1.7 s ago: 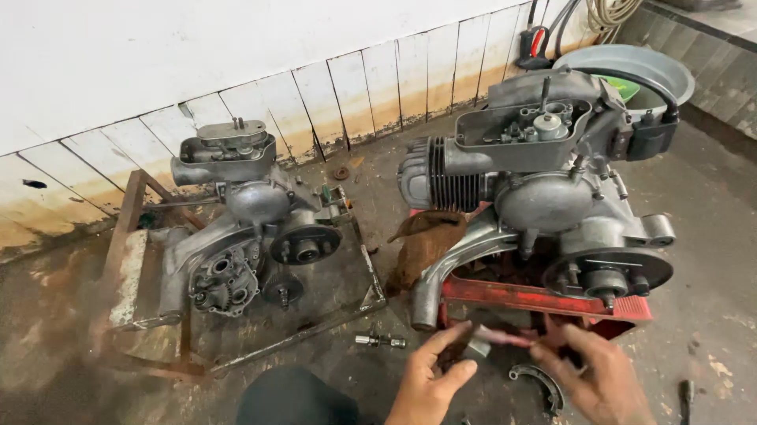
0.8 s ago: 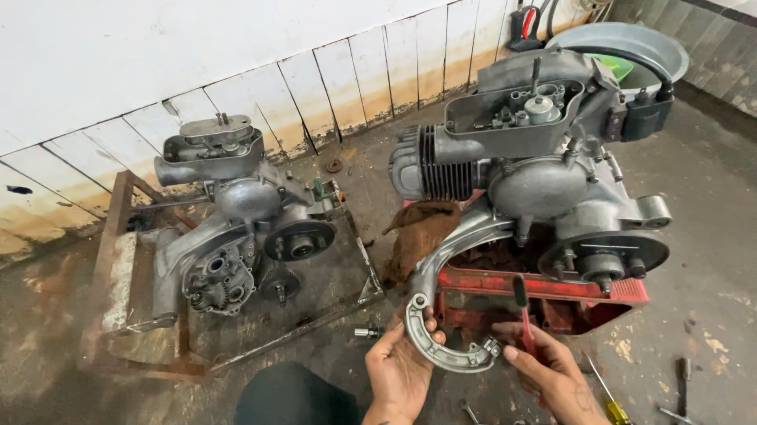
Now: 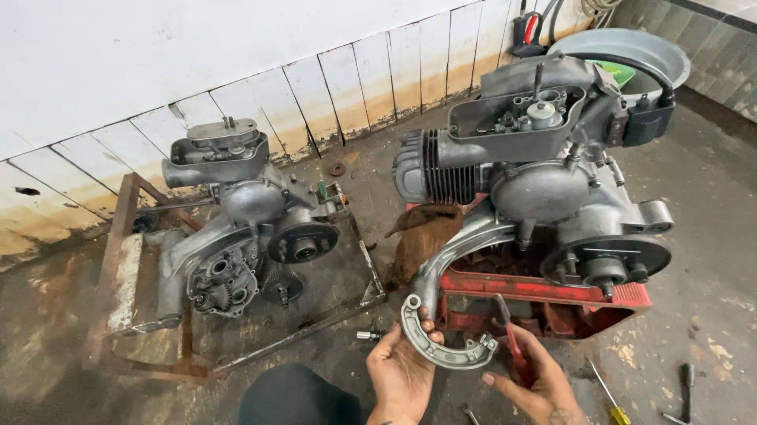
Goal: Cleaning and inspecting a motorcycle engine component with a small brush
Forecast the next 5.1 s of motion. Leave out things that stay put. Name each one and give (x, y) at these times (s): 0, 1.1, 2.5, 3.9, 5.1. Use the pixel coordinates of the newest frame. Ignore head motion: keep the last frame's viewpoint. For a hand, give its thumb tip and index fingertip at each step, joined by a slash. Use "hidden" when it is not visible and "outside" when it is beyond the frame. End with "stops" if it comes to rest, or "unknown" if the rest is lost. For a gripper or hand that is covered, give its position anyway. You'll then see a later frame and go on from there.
curved metal brake shoe: (440, 355) (444, 361) (425, 372) (442, 388) (445, 381)
small red brush: (512, 341) (515, 343) (500, 357) (491, 373) (476, 366)
left hand: (397, 327)/(415, 304) (415, 325)/(424, 315) (398, 318)/(409, 313) (431, 325)/(441, 325) (435, 332)/(461, 333)
right hand: (489, 386)/(504, 331) (495, 380)/(495, 337) (513, 371)/(515, 363) (502, 382)/(502, 353) (501, 376)/(503, 358)

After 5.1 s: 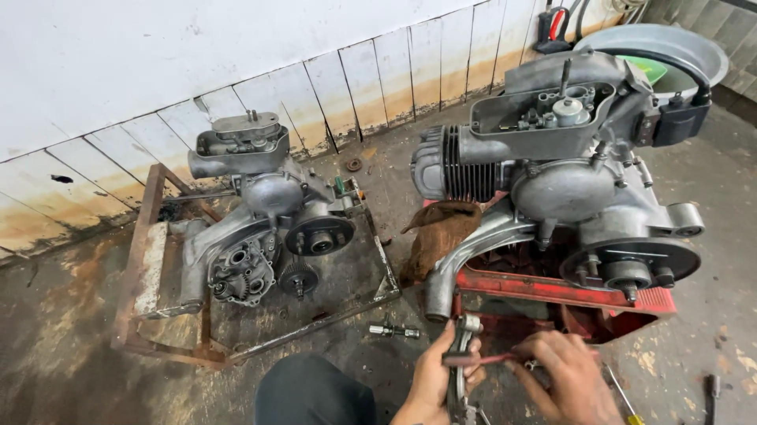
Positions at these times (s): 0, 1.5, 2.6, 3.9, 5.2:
small red brush: (491, 359) (487, 397) (499, 397) (496, 390) (506, 361)
left hand: (449, 324)/(476, 326) (450, 322)/(471, 314) (440, 320)/(463, 316) (439, 324)/(464, 317) (455, 331)/(474, 333)
right hand: (515, 369)/(518, 353) (513, 401)/(509, 387) (511, 402)/(518, 396) (516, 401)/(517, 386) (524, 367)/(523, 351)

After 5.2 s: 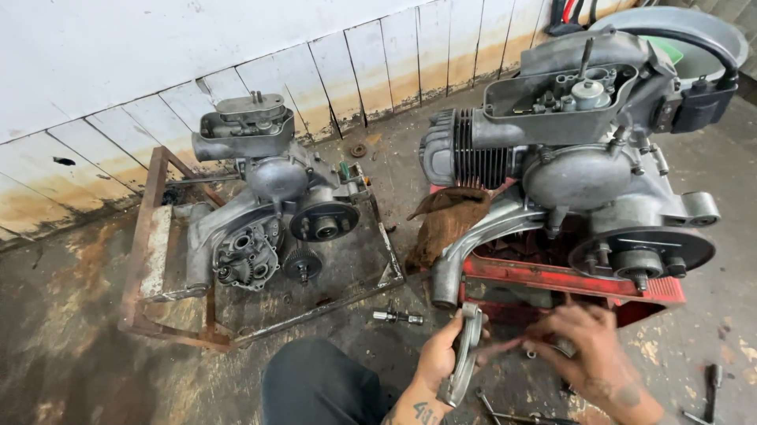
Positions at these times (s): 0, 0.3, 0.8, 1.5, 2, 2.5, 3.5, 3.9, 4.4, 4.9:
small red brush: (511, 345) (528, 326) (501, 394) (498, 399) (499, 401) (502, 408) (504, 400) (504, 399) (505, 387) (516, 360)
left hand: (460, 314)/(478, 317) (463, 314)/(485, 330) (463, 315)/(488, 324) (465, 318)/(490, 327) (465, 318)/(490, 328) (470, 322)/(494, 334) (472, 321)/(495, 334) (472, 320)/(494, 334) (472, 322)/(491, 334) (469, 318)/(491, 327)
right hand: (529, 351)/(528, 335) (543, 339)/(554, 327) (519, 400)/(492, 339) (525, 406)/(486, 347) (522, 412)/(487, 352) (511, 396)/(485, 361) (521, 408)/(490, 357) (524, 410)/(490, 357) (523, 391)/(496, 340) (536, 361)/(534, 337)

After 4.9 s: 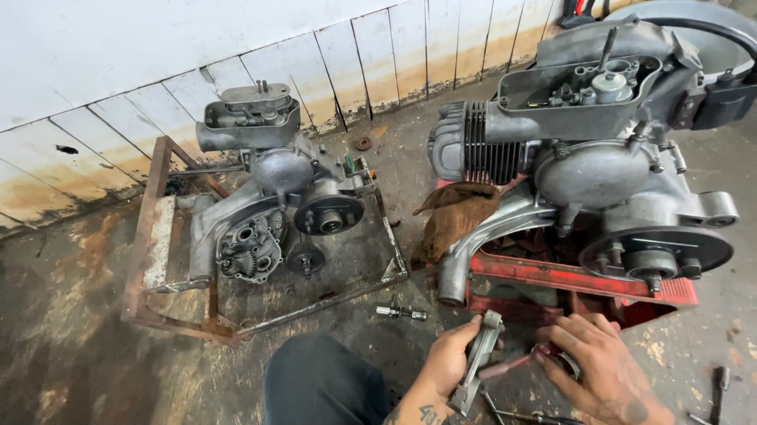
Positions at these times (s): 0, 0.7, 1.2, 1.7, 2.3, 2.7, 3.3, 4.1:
small red brush: (522, 360) (532, 332) (547, 316) (542, 324) (546, 319) (540, 327) (541, 331) (537, 335)
right hand: (542, 362)/(540, 337) (549, 339)/(555, 321) (565, 324)/(575, 317) (559, 332)/(568, 322) (566, 328)/(575, 313) (562, 334)/(564, 320) (566, 335)/(567, 317) (560, 341)/(560, 320)

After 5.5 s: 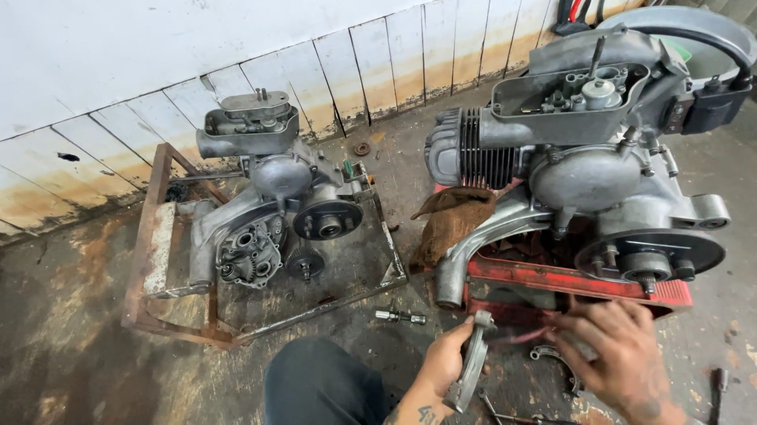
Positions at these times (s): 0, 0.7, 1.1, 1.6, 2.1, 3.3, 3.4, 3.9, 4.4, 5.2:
curved metal brake shoe: (473, 364) (465, 356) (466, 357) (467, 357) (469, 359) (484, 397) (484, 395) (498, 333) stops
small red brush: (530, 336) (510, 356) (508, 362) (511, 357) (496, 382) (522, 321) (527, 320) (579, 295) stops
left hand: (467, 320)/(490, 327) (459, 319)/(479, 315) (459, 320)/(483, 321) (460, 316)/(484, 322) (463, 318)/(488, 326) (498, 347)/(518, 357) (500, 346)/(516, 358) (459, 303)/(505, 317) (450, 296)/(507, 315) (449, 299)/(504, 318)
right hand: (550, 340)/(555, 325) (536, 364)/(530, 336) (532, 368)/(529, 346) (532, 365)/(535, 346) (516, 386)/(517, 369) (516, 351)/(508, 350) (518, 350)/(510, 346) (559, 319)/(545, 298) (562, 313)/(552, 297) (559, 318)/(553, 298)

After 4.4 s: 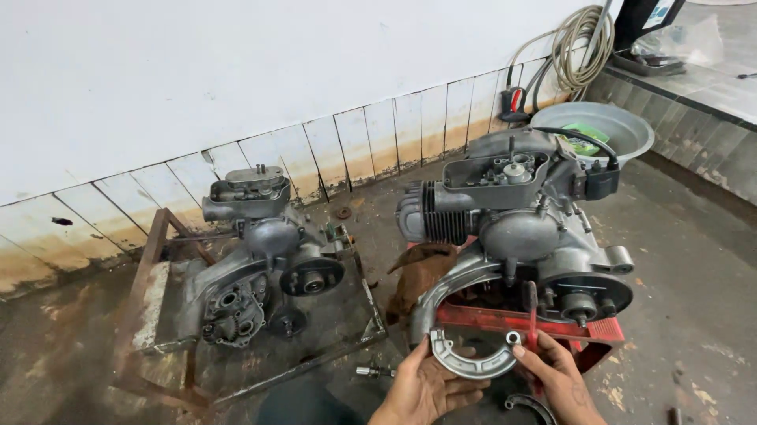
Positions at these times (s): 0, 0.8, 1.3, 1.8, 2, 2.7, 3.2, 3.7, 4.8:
curved metal brake shoe: (473, 367) (472, 371) (472, 372) (474, 376) (473, 376) (474, 379) (473, 379) stops
small red brush: (532, 331) (533, 335) (539, 341) (542, 343) stops
left hand: (425, 338)/(474, 353) (424, 341)/(472, 355) (422, 339)/(470, 355) (423, 342)/(471, 359) (422, 342)/(470, 359) (420, 341)/(470, 361) (420, 340)/(470, 363) (420, 342)/(469, 364) (421, 343)/(475, 369)
right hand: (520, 350)/(512, 337) (518, 354)/(514, 338) (522, 364)/(517, 345) (526, 371)/(521, 346) (527, 370)/(521, 349) (527, 377)/(523, 353) (526, 377)/(523, 356) stops

